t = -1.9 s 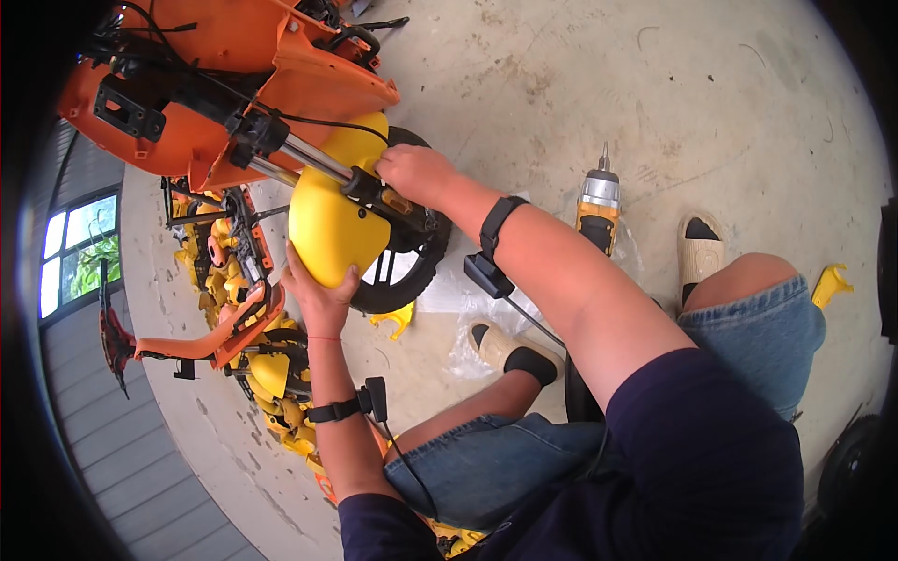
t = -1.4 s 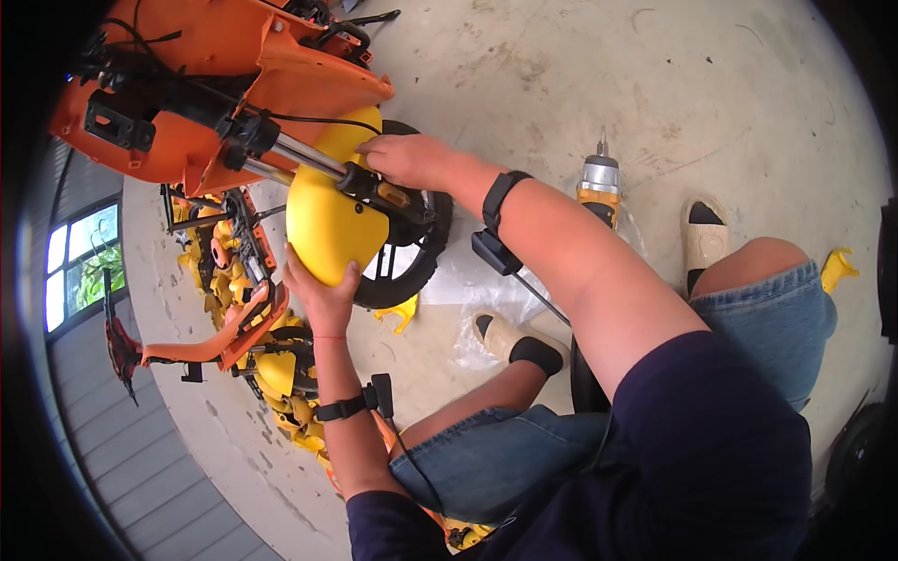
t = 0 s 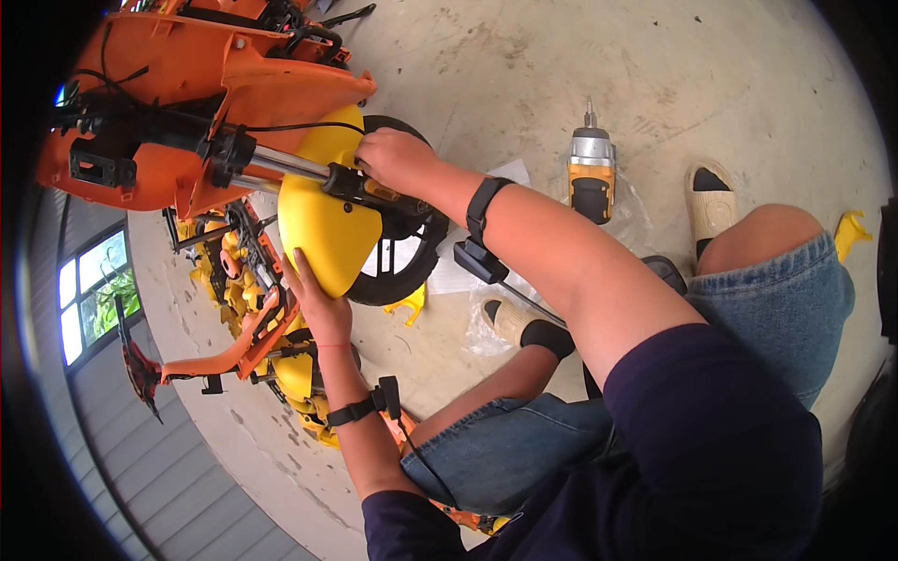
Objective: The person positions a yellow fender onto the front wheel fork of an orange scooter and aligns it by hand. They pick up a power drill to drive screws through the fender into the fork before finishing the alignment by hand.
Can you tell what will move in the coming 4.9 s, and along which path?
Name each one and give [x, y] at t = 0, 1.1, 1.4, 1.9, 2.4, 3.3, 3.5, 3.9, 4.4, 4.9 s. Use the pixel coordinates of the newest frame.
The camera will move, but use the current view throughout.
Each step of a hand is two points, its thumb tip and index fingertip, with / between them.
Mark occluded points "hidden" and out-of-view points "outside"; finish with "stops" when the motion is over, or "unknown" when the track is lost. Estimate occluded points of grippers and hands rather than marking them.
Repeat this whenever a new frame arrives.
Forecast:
yellow and black power drill: [591, 171] [591, 171] [591, 171] [591, 171] [591, 171] [591, 171] [591, 171] [591, 171] [589, 175] [485, 135]
left hand: [327, 280]/[297, 249] [295, 168]/[313, 147] [314, 155]/[322, 141] stops
right hand: [367, 166]/[368, 166] [370, 163]/[370, 153] [384, 157]/[386, 147] [367, 165]/[370, 157] [372, 165]/[370, 163] [363, 162]/[371, 156] [369, 165]/[368, 162] [368, 166]/[375, 161] [584, 214]/[621, 195] [495, 167]/[497, 137]

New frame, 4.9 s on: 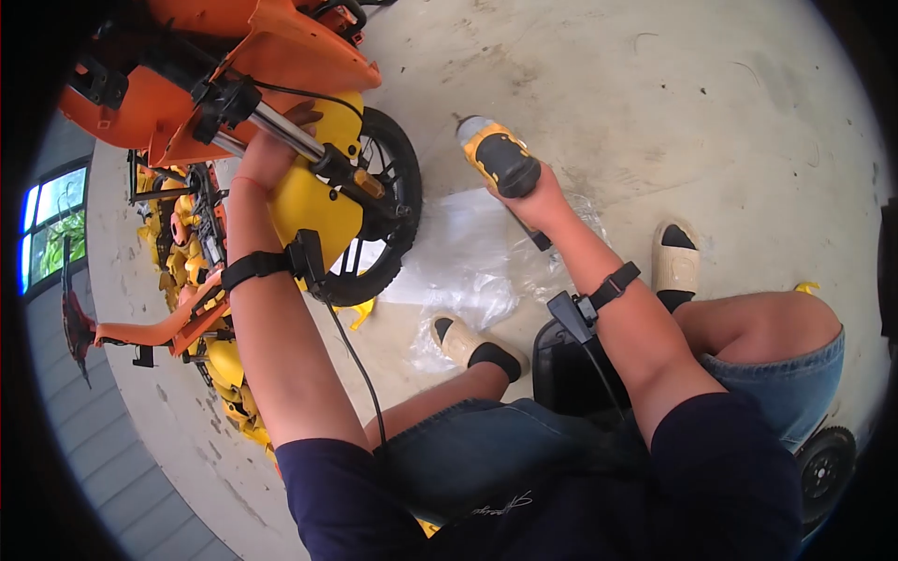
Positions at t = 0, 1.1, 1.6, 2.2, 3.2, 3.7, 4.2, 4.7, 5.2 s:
yellow front fender: [317, 201] [317, 204] [317, 202] [316, 200] [317, 202] [300, 197] stops
yellow and black power drill: [500, 157] [415, 159] [410, 160] [410, 147] [425, 158] [405, 212] [407, 200] [403, 187] [406, 187]
left hand: [310, 131]/[316, 117] [311, 131]/[317, 117] [311, 130]/[318, 116] [310, 132]/[316, 117] [291, 137]/[286, 131] [316, 242]/[249, 209] stops
right hand: [491, 189]/[498, 160] [417, 194]/[405, 178] [417, 194]/[414, 160] [420, 182]/[416, 158] [424, 192]/[417, 180] [411, 239]/[398, 222] [410, 232]/[395, 216] [409, 222]/[396, 215] [409, 223]/[393, 215]

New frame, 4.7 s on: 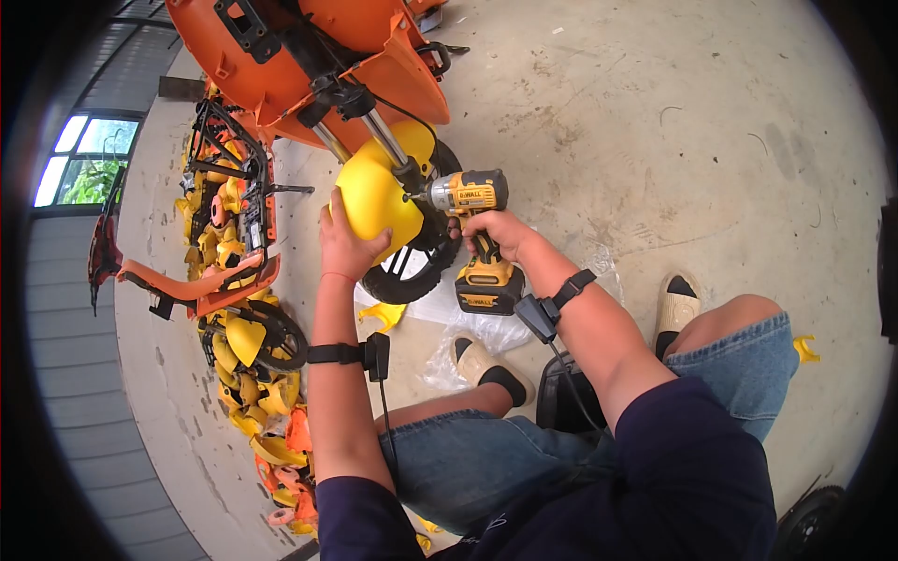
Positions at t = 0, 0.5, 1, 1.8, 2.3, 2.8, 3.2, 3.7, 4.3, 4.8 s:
yellow and black power drill: [471, 198] [472, 199] [468, 203] [462, 210] [461, 214] [466, 210] [561, 204] [567, 203] [546, 201] [479, 213]
right hand: [465, 230]/[454, 224] [464, 232]/[451, 225] [460, 235]/[449, 226] [456, 239]/[455, 224] [454, 243]/[452, 234] [467, 238]/[467, 216] [546, 225]/[541, 211] [551, 222]/[555, 215] [534, 223]/[531, 215] [473, 243]/[457, 222]

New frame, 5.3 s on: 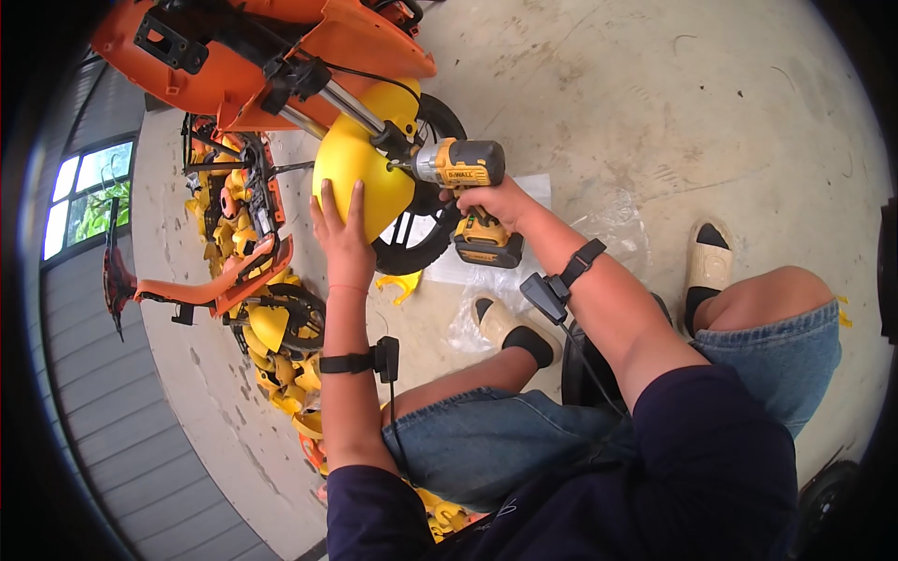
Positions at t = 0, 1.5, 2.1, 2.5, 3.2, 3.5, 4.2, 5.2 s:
yellow and black power drill: [464, 168] [467, 163] [462, 158] [457, 158] [460, 162] [459, 157] [456, 163] [443, 182]
left hand: [352, 233]/[362, 184] [405, 189]/[394, 171] [403, 189]/[390, 174] [401, 191]/[387, 172] [405, 191]/[392, 170] [404, 193]/[392, 173] [406, 193]/[393, 171] [398, 200]/[390, 181]
right hand: [461, 203]/[444, 184] [464, 198]/[447, 178] [458, 194]/[446, 180] [463, 187]/[457, 160] [464, 190]/[459, 167] [465, 189]/[457, 164] [460, 196]/[452, 165] [444, 208]/[443, 179]

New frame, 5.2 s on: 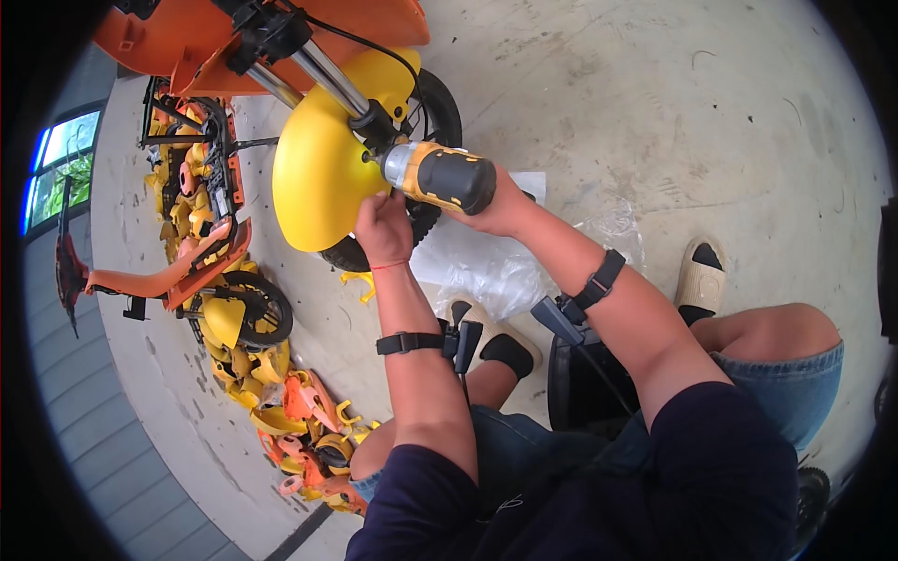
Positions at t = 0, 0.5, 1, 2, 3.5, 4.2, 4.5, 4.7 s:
yellow and black power drill: [441, 177] [432, 192] [433, 190] [421, 200] [429, 187] [420, 193] [423, 189] [422, 198]
left hand: [380, 193]/[372, 168] [369, 194]/[375, 169] [367, 201]/[361, 169] [338, 182]/[354, 156] [329, 187]/[349, 157] stops
right hand: [439, 209]/[439, 173] [431, 223]/[430, 191] [434, 224]/[430, 186] [423, 227]/[423, 190] [424, 224]/[425, 189] [426, 226]/[424, 189] [417, 227]/[420, 182] [409, 230]/[415, 176]

